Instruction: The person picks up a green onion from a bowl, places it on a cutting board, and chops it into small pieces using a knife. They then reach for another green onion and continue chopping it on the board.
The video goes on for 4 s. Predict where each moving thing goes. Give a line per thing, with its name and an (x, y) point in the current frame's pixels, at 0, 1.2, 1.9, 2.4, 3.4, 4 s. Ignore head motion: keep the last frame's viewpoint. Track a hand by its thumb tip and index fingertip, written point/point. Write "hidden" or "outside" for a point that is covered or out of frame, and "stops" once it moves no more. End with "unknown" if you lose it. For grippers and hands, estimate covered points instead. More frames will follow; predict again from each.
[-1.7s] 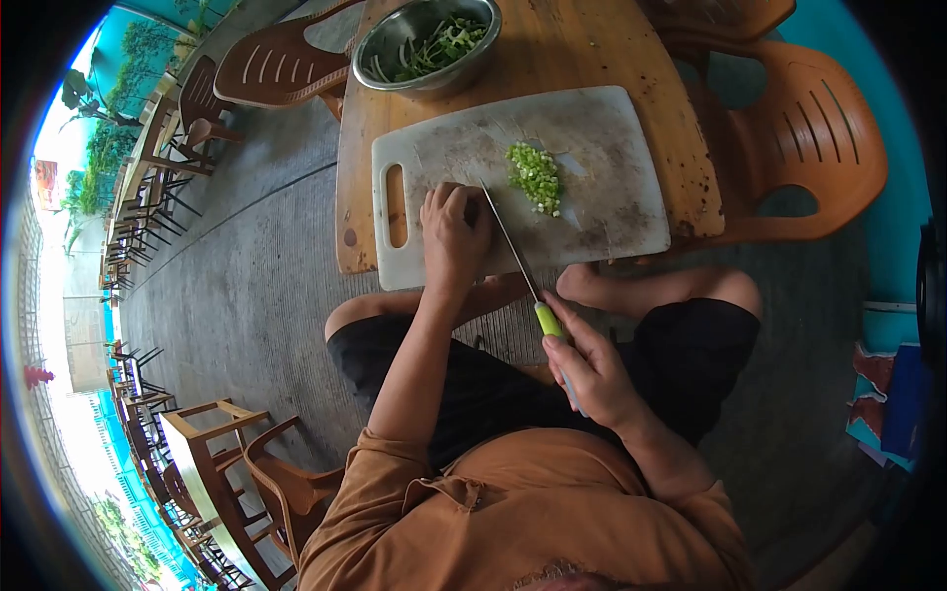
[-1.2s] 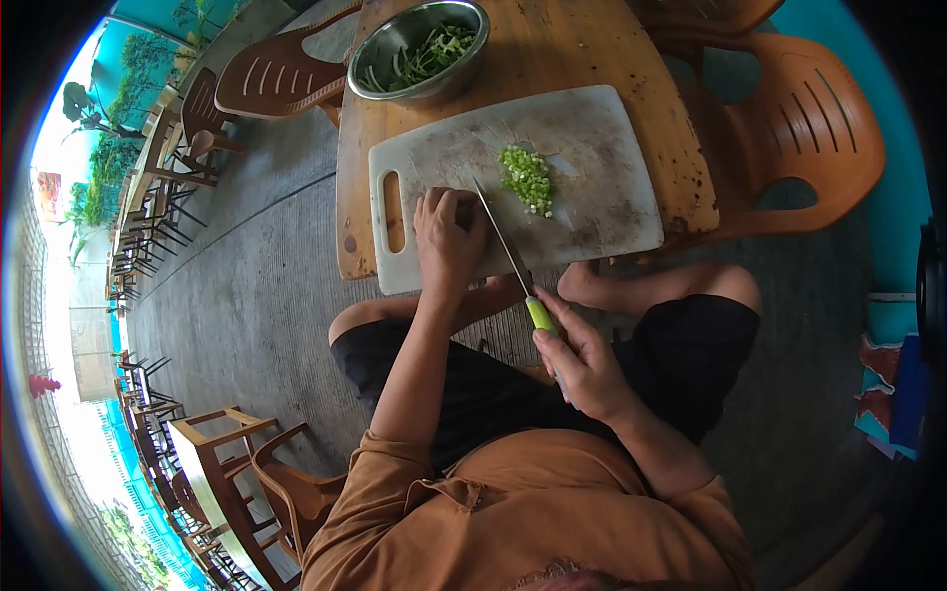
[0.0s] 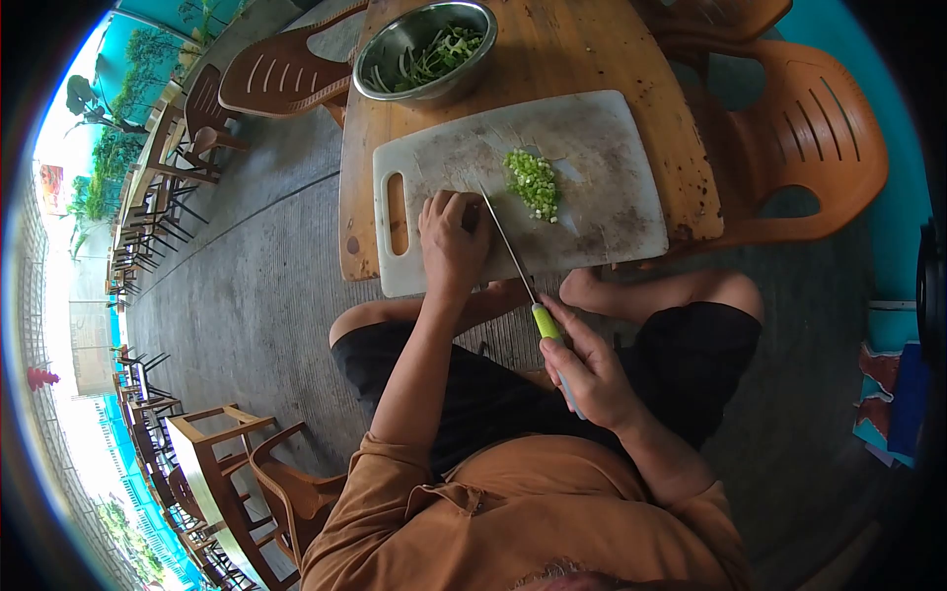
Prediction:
knife with green handle: (530, 293) (523, 290) (522, 281) (517, 273) (533, 291) (528, 292)
right hand: (545, 342)/(538, 295) (535, 339)/(531, 296) (533, 332)/(529, 291) (530, 322)/(529, 283) (547, 341)/(540, 294) (542, 341)/(536, 300)

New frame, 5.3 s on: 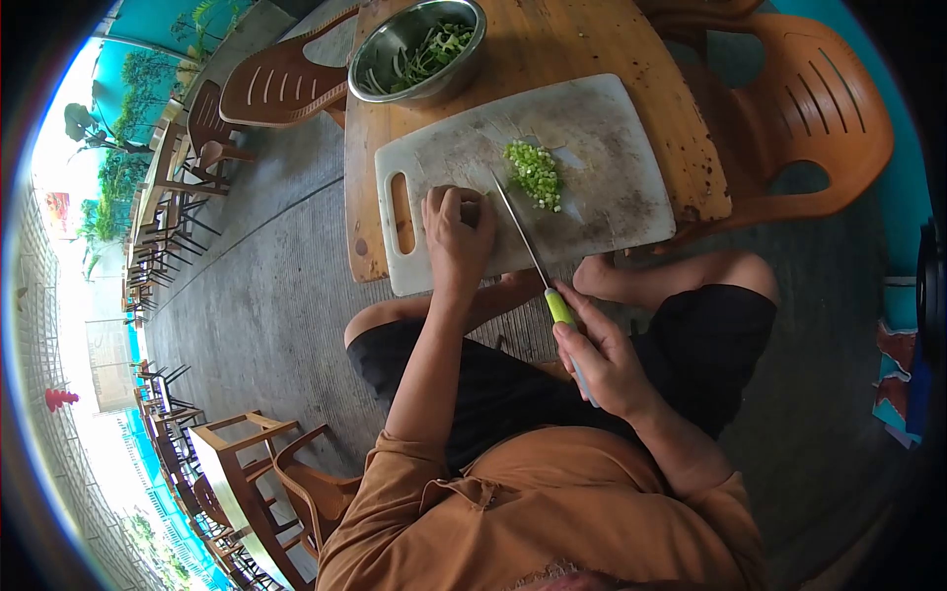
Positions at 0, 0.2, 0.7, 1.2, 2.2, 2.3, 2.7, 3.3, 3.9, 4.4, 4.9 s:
right hand: (557, 329)/(550, 283) (553, 334)/(545, 285) (551, 332)/(544, 283) (541, 316)/(534, 275) (561, 328)/(552, 282) (556, 331)/(547, 285) (560, 330)/(548, 290) (543, 327)/(537, 286) (550, 319)/(545, 276) (556, 336)/(546, 289) (550, 326)/(542, 284)

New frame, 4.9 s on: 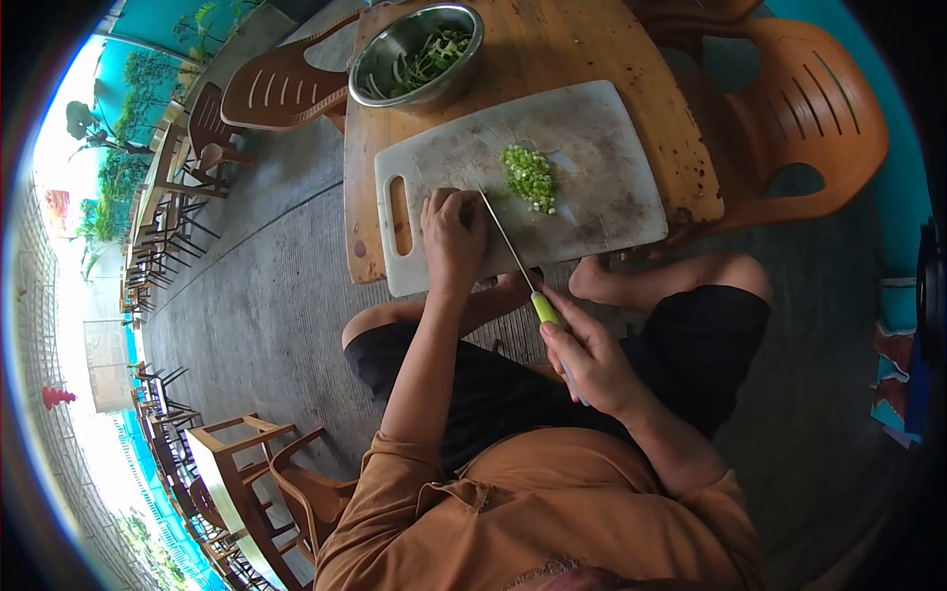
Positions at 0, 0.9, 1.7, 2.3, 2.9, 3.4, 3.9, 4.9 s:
knife with green handle: (528, 282) (548, 273) (545, 274) (582, 178) (580, 174) (582, 168) (584, 171) (593, 176)
short green onion piece: (466, 214) (472, 201) (411, 207) hidden hidden hidden hidden hidden
long green onion stalk: hidden hidden hidden hidden hidden hidden (379, 62) (420, 151)
left hand: (474, 199)/(471, 193) (488, 189)/(481, 187) (423, 188)/(418, 182) (364, 127)/(361, 129) (386, 52)/(381, 54) (399, 68)/(394, 67) (363, 26)/(350, 31) (424, 114)/(416, 108)
right hand: (543, 324)/(536, 284) (561, 322)/(550, 278) (559, 314)/(546, 273) (607, 245)/(593, 188) (604, 230)/(596, 179) stops

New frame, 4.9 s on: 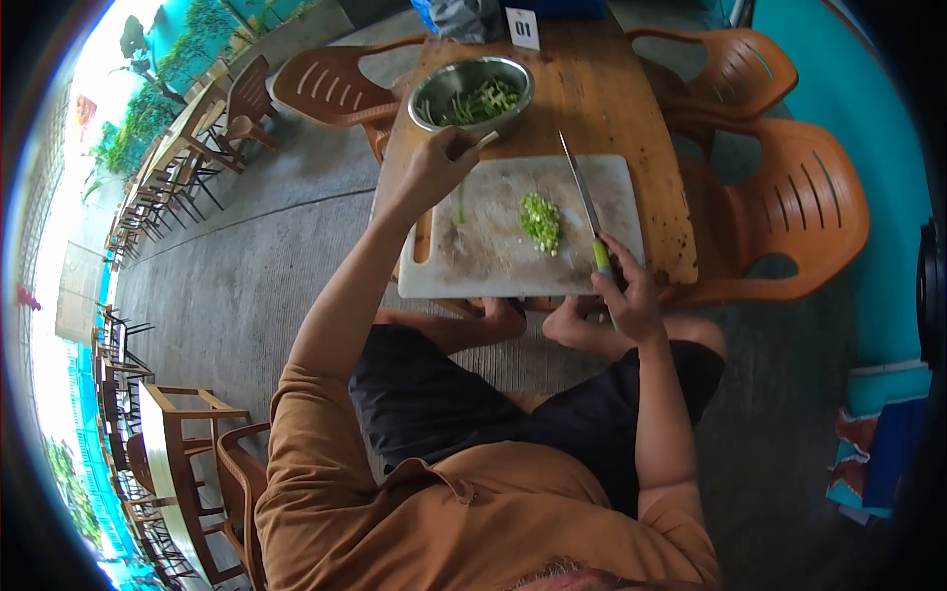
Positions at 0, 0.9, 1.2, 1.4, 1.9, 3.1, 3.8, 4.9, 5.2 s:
knife with green handle: (595, 229) (588, 247) (545, 293) (537, 302) (528, 297) (533, 301) (532, 299) (527, 285) (535, 289)
long green onion stalk: (463, 177) (494, 230) (496, 231) (495, 231) (491, 232) (481, 265) stops
left hand: (475, 149)/(469, 142) (505, 226)/(501, 211) (506, 227)/(502, 220) stops
right hand: (596, 271)/(600, 234) (593, 301)/(593, 260) (552, 346)/(557, 305) (542, 348)/(548, 307) (532, 345)/(540, 306) (535, 340)/(540, 305) (537, 342)/(540, 305) (531, 327)/(538, 290) (537, 332)/(544, 297)

